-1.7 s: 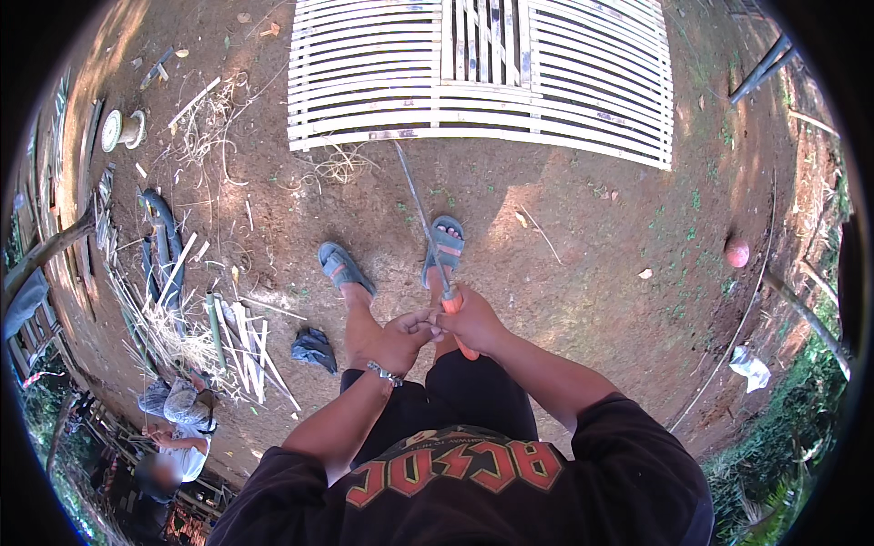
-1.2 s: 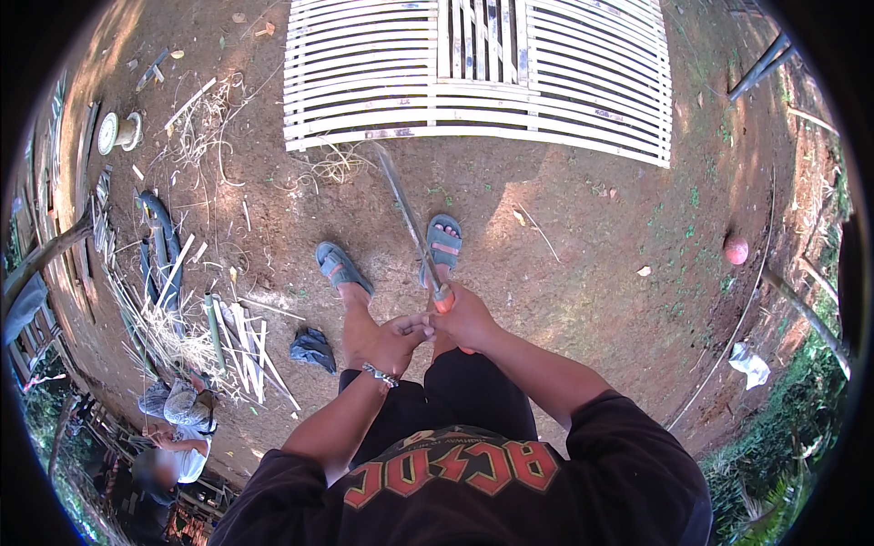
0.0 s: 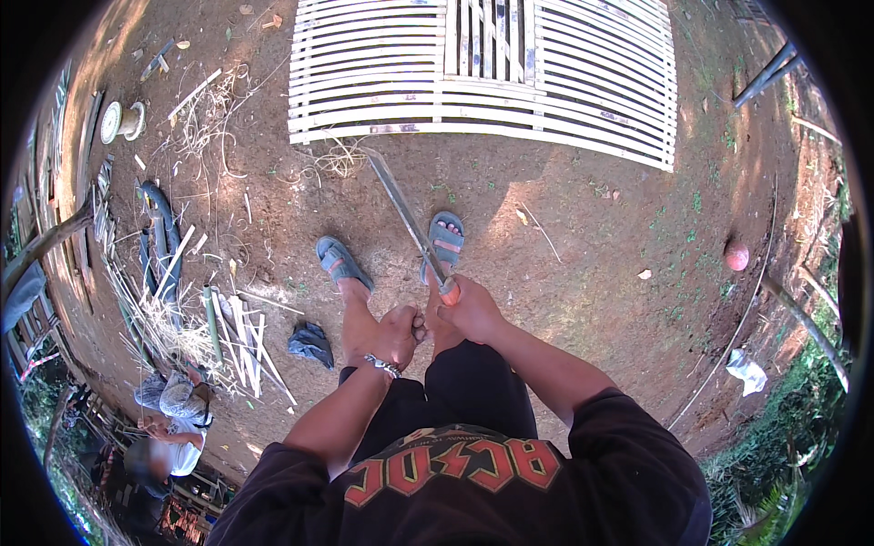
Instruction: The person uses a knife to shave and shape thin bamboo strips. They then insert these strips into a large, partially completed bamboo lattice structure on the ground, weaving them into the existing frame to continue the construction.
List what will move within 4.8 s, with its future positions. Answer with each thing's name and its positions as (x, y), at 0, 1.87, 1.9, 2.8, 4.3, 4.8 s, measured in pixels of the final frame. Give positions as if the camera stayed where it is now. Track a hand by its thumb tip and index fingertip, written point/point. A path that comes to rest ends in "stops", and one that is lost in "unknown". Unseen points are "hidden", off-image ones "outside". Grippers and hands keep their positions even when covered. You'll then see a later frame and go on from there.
machete with orange handle: (425, 246) (427, 236) (427, 236) (376, 238) (341, 202) (341, 204)
small thin stick: hidden (414, 309) (414, 308) (381, 305) (308, 199) (306, 201)
left hand: (411, 303)/(419, 314) (425, 312)/(420, 306) (424, 311)/(419, 304) (390, 308)/(389, 302) (310, 198)/(308, 199) (309, 199)/(307, 200)
right hand: (441, 311)/(447, 279) (428, 302)/(433, 284) (427, 302)/(432, 284) (387, 296)/(396, 282) (367, 221)/(369, 208) (366, 222)/(368, 209)

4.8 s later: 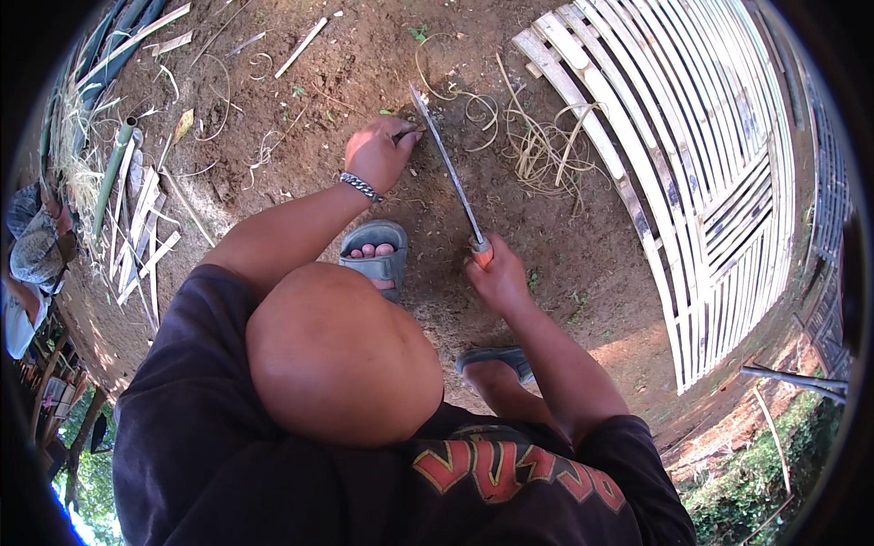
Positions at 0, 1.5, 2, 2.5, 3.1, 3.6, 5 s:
machete with orange handle: (463, 202) (468, 200) (475, 115) (464, 91) (484, 102) stops
small thin stick: (406, 132) hidden hidden hidden hidden hidden (672, 230)
left hand: (416, 136)/(406, 131) (290, 142)/(270, 113) (301, 293)/(289, 282) (334, 340)/(333, 340) (290, 309)/(291, 313) (254, 282)/(248, 282) (671, 233)/(653, 229)
right hand: (468, 261)/(481, 240) (476, 266)/(486, 246) (495, 168)/(502, 129) (458, 136)/(455, 124) (471, 222)/(480, 221) (504, 231)/(501, 222) (678, 241)/(687, 223)

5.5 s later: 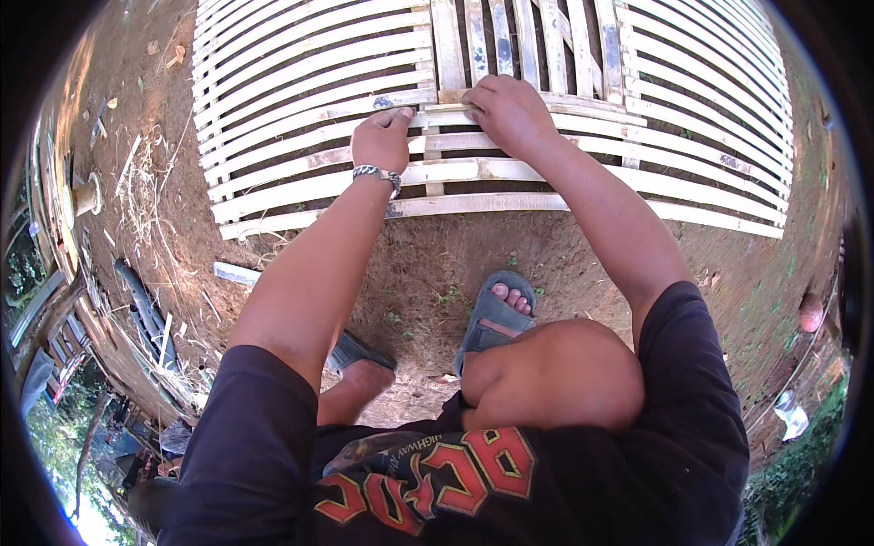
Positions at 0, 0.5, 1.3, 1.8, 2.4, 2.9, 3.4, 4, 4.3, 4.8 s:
left hand: (409, 109)/(400, 115) (428, 106)/(417, 111) (434, 113)/(413, 116) (425, 109)/(417, 114) (420, 112)/(411, 114) (427, 106)/(416, 116) (428, 105)/(418, 120) (405, 116)/(405, 118) (377, 233)/(391, 233) (217, 309)/(228, 294)
right hand: (473, 110)/(472, 100) (488, 105)/(479, 99) (491, 108)/(482, 101) (490, 107)/(481, 100) (488, 106)/(478, 97) (490, 108)/(477, 98) (491, 109)/(477, 99) (444, 114)/(438, 101) (427, 111)/(424, 100) (221, 287)/(230, 280)

